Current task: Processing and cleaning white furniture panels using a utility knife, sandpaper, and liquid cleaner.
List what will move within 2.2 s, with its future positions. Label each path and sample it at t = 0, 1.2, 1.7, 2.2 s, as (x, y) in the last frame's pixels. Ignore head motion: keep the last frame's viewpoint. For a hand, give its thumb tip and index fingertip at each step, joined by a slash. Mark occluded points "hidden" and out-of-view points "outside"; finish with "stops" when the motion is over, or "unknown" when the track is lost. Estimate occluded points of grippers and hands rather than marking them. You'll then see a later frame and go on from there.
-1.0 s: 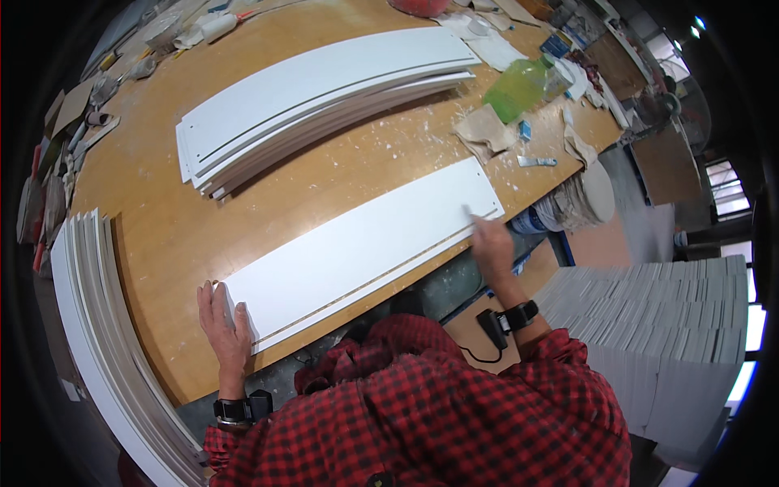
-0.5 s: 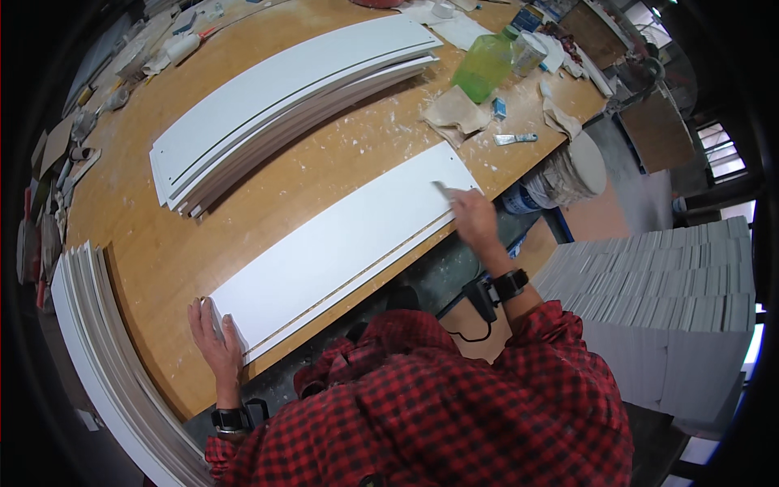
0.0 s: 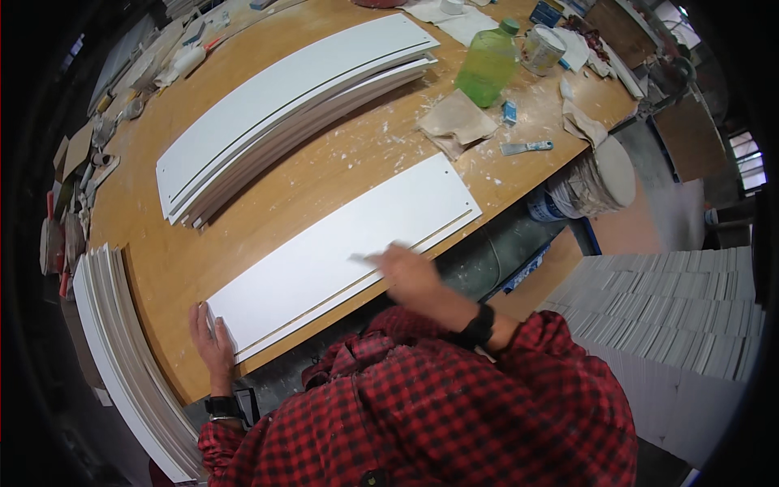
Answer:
small metal utility knife: (362, 259) (239, 292) (252, 342) (284, 258)
left hand: (216, 321)/(203, 305) (261, 358)/(252, 357) (261, 358)/(256, 364) (229, 364)/(231, 361)
right hand: (399, 258)/(374, 245) (258, 294)/(249, 288) (259, 337)/(250, 337) (307, 268)/(292, 262)

